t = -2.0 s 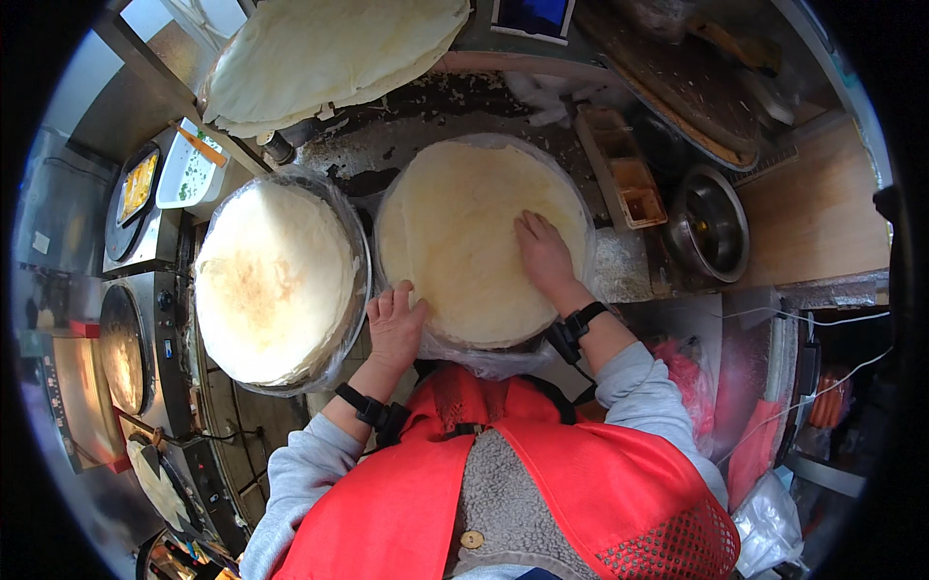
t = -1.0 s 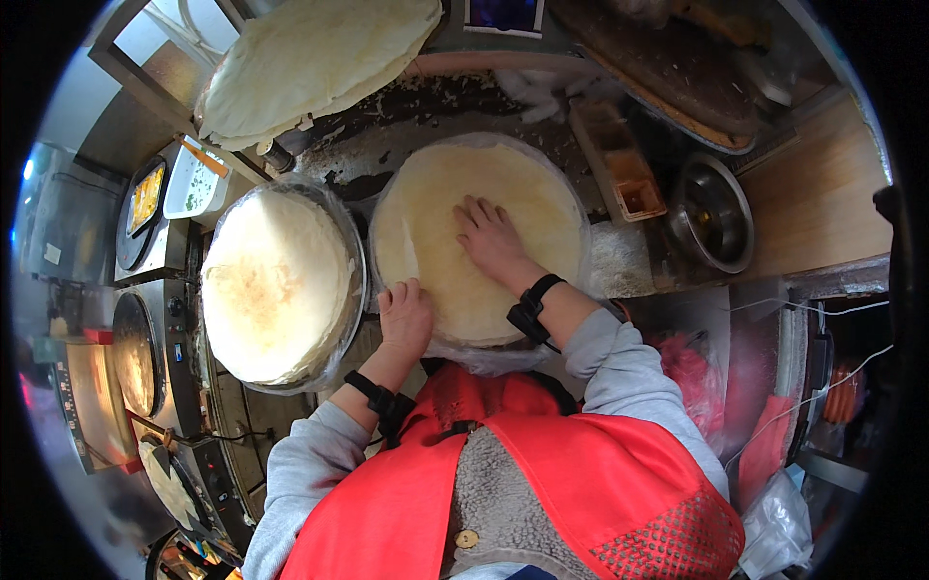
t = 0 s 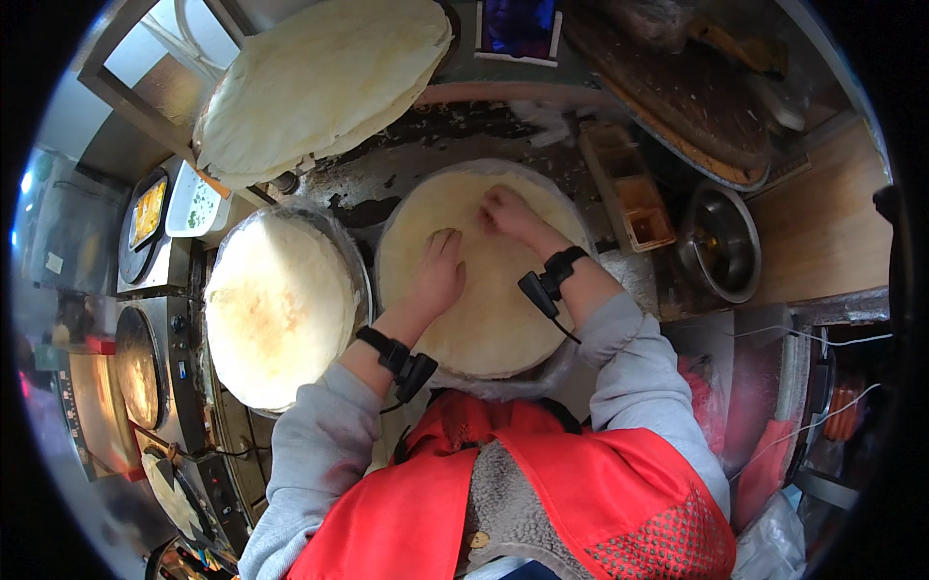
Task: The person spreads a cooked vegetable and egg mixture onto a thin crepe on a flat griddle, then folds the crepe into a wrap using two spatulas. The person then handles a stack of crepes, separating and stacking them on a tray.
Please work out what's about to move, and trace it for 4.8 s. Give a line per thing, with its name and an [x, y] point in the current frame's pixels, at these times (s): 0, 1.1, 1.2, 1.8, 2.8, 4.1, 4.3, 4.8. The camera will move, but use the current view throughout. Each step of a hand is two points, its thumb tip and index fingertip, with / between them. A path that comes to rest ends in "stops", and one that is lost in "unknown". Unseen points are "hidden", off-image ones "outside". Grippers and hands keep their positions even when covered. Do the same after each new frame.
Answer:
single thin crepe: [482, 271] [483, 272] [484, 272] [481, 271] [373, 238] [278, 308] stops
left hand: [460, 266]/[458, 233] [461, 237]/[461, 225] [461, 237]/[461, 223] [500, 362]/[505, 316] [314, 336]/[316, 315] [266, 372]/[260, 352] [376, 366]/[381, 339] [468, 373]/[472, 317]
right hand: [485, 213]/[482, 205] [532, 262]/[540, 230] [537, 260]/[547, 229] [554, 230]/[555, 222] [519, 163]/[510, 151] [488, 374]/[475, 341] [496, 380]/[485, 344] [567, 331]/[573, 322]

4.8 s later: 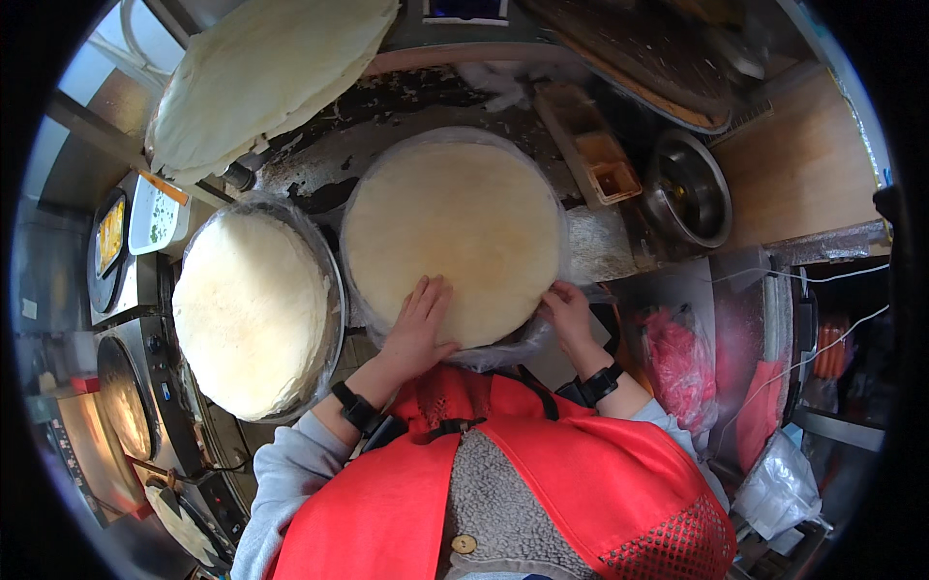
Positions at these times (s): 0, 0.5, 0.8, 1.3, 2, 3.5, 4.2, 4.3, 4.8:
thick stack of crepes: [453, 242] [454, 243] [451, 244] [457, 239] [466, 184] [505, 269] [564, 280] [546, 284] [488, 259]
left hand: [449, 346]/[445, 288] [448, 352]/[457, 299] [444, 378]/[451, 356] [425, 366]/[413, 341] [429, 230]/[464, 179] [477, 411]/[506, 388] [544, 262]/[562, 234] [514, 265]/[532, 256] [452, 270]/[481, 266]
right hand: [543, 292]/[548, 282] [530, 300]/[525, 297] [521, 324]/[506, 314] [529, 327]/[502, 306] [411, 331]/[406, 303] [585, 197]/[548, 167] [618, 255]/[686, 179] [562, 247]/[622, 188] [486, 304]/[500, 241]

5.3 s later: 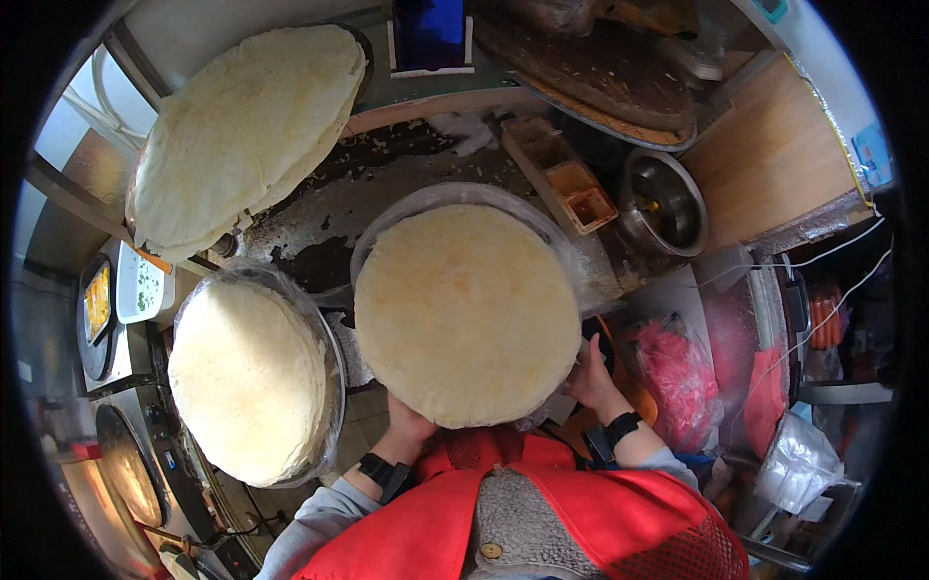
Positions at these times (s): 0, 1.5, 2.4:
thick stack of crepes: [466, 315] [425, 294] [428, 287]
left hand: [398, 365]/[430, 350] [432, 413]/[412, 363] [412, 433]/[398, 407]
right hand: [591, 333]/[565, 344] [486, 186]/[498, 187] [467, 249]/[447, 211]

